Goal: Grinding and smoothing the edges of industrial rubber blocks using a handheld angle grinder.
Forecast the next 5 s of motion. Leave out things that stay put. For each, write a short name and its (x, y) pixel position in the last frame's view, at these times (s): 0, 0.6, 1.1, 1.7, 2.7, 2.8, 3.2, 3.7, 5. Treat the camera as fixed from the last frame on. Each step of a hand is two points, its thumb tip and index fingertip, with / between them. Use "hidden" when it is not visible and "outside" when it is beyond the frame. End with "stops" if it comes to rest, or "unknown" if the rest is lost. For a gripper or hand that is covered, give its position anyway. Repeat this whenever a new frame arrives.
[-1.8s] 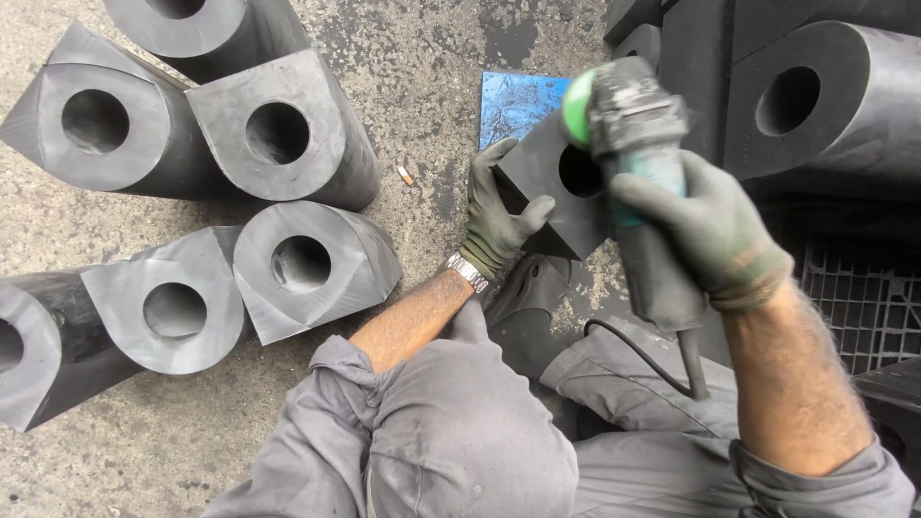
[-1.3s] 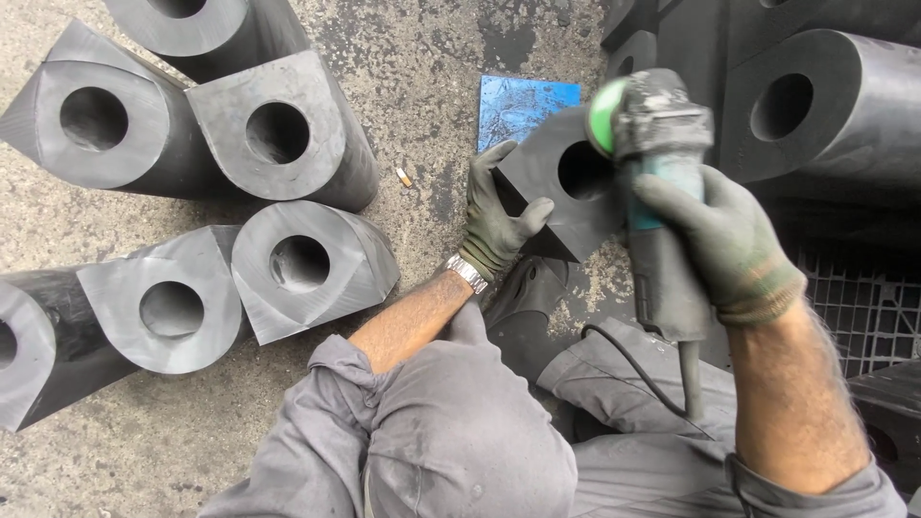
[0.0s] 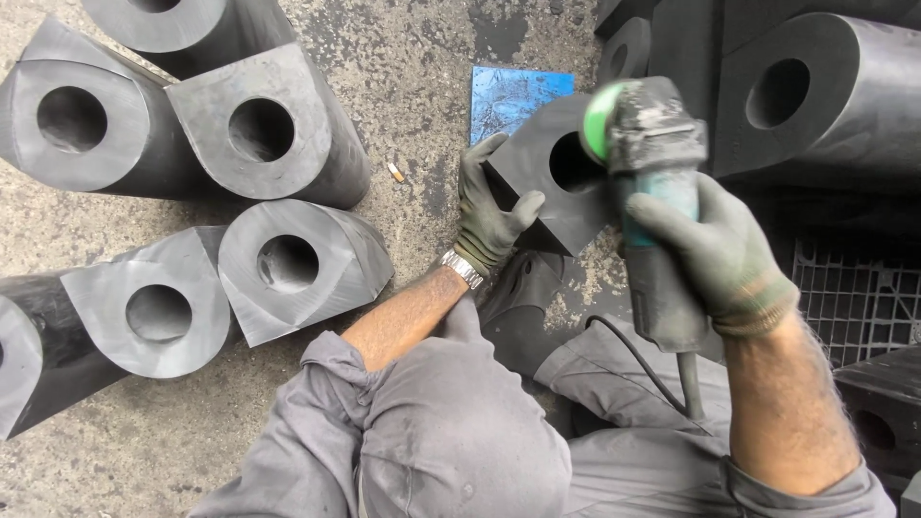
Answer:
angle grinder with green disc: (661, 199) (613, 189) (639, 187) (690, 217) (719, 241) (719, 228) (679, 267) (675, 262) (658, 320)
dark rubber block with hole: (553, 187) (538, 191) (549, 190) (558, 184) (557, 173) stops
left hand: (542, 199)/(497, 139) (540, 198)/(494, 137) (541, 199)/(496, 139) (539, 200)/(495, 138) (534, 102)/(520, 111) (551, 90)/(544, 93) (553, 89)/(552, 86) (546, 85)/(550, 85) (545, 88)/(548, 89)
right hand: (639, 205)/(638, 190) (593, 198)/(604, 175) (621, 196)/(624, 183) (677, 227)/(669, 211) (705, 248)/(699, 225) (701, 231)/(695, 213) (662, 275)/(664, 249) (655, 268)/(655, 244) (633, 336)/(633, 294)

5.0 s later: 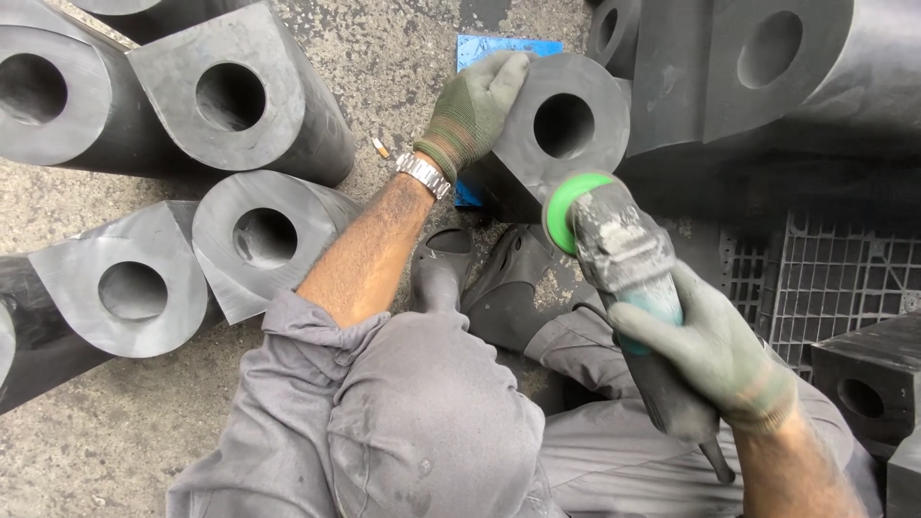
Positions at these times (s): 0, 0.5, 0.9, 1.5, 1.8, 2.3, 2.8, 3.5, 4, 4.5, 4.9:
angle grinder with green disc: (642, 295) (649, 308) (647, 294) (625, 272) (655, 286) (635, 269) (635, 257) (649, 274) (663, 275) (630, 286) (633, 285)
right hand: (616, 313)/(618, 270) (626, 311)/(625, 273) (619, 300)/(622, 270) (605, 286)/(608, 256) (626, 294)/(630, 262) (610, 278)/(611, 249) (609, 265)/(608, 233) (629, 284)/(629, 255) (635, 291)/(639, 265) (615, 301)/(610, 260) (615, 298)/(613, 262)

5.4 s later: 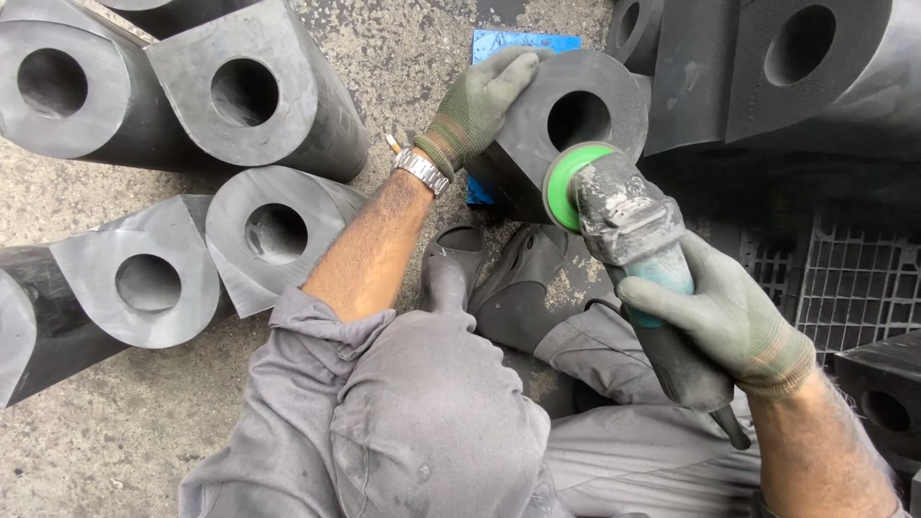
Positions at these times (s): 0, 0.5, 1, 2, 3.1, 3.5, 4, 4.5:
angle grinder with green disc: (651, 270) (640, 253) (669, 245) (734, 322) (678, 295) (636, 295) (638, 285) (648, 321)
dark rubber block with hole: (555, 132) (552, 126) (550, 140) (568, 152) (555, 170) (553, 161) stops
left hand: (528, 63)/(547, 55) (525, 62)/(542, 54) (524, 61)/(539, 56) (562, 116)/(531, 35) (583, 98)/(589, 83) (576, 83)/(584, 78) (557, 52)/(576, 80) (551, 54)/(568, 79)
right hand: (632, 286)/(632, 244) (626, 269)/(625, 234) (645, 256)/(643, 230) (733, 341)/(709, 295) (660, 320)/(655, 284) (620, 325)/(623, 283) (625, 317)/(623, 275) (634, 353)/(632, 309)

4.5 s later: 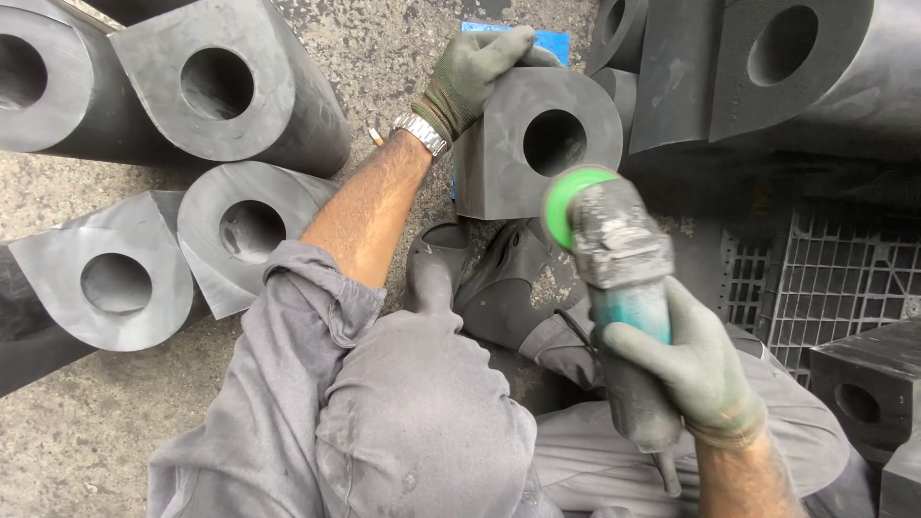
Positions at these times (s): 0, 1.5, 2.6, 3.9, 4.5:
angle grinder with green disc: (627, 299) (582, 231) (712, 354) (701, 327) (699, 317)
dark rubber block with hole: (538, 147) (529, 164) (552, 163) (561, 151) (512, 70)
left hand: (528, 37)/(547, 62) (512, 62)/(526, 58) (576, 73)/(570, 65) (512, 212)/(548, 150) (470, 39)/outside
right hand: (613, 330)/(613, 289) (565, 261)/(573, 222) (710, 368)/(684, 335) (713, 321)/(676, 307) (707, 316)/(672, 307)

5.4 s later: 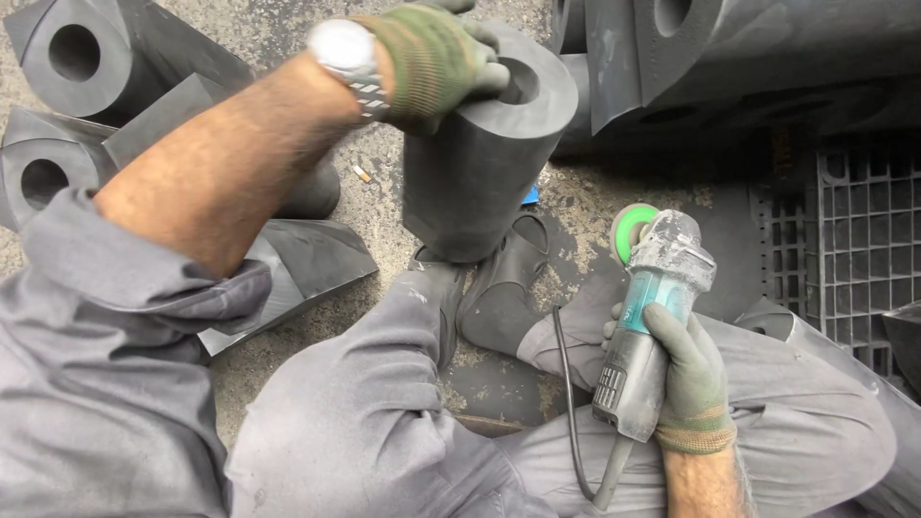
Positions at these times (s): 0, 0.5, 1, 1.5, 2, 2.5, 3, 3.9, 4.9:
angle grinder with green disc: (655, 309) (652, 311) (650, 318) (644, 324) (564, 321) (400, 263) (370, 267) (398, 249) (495, 191)
dark rubber block with hole: (475, 151) (449, 141) (359, 136) (392, 167) (444, 168) (456, 173) (450, 178) (449, 174) (436, 182)
left hand: (432, 134)/(488, 88) (485, 157)/(459, 92) (384, 170)/(314, 144) (367, 127)/(310, 160) (401, 210)/(385, 194) (420, 237)/(394, 213) (397, 234)/(402, 220) (417, 245)/(390, 213) (419, 242)/(389, 209)
right hand: (655, 309)/(627, 302) (649, 314)/(623, 305) (648, 314)/(623, 308) (637, 330)/(617, 316) (548, 346)/(558, 313) (383, 292)/(404, 244) (351, 289)/(377, 241) (378, 267)/(404, 236) (472, 199)/(494, 186)

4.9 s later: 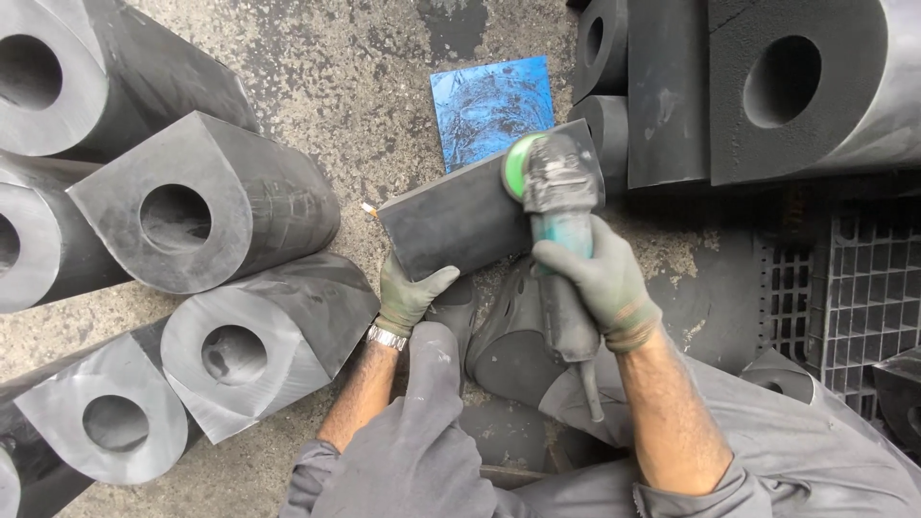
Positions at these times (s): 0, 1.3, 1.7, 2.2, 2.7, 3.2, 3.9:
angle grinder with green disc: (563, 235) outside outside (679, 355) (688, 335) (681, 339) (656, 303)
dark rubber block with hole: (482, 209) (504, 231) stops
left hand: (454, 269)/(418, 228) (451, 254)/(440, 222) (463, 244)/(458, 221) (515, 333)/(507, 300) (640, 408)/(610, 342) (619, 369)/(602, 361) (478, 271)/(468, 245)
right hand: (542, 246)/(555, 224) outside outside (672, 356)/(674, 337) (669, 330)/(675, 324) (675, 338)/(650, 323) (633, 286)/(653, 323)

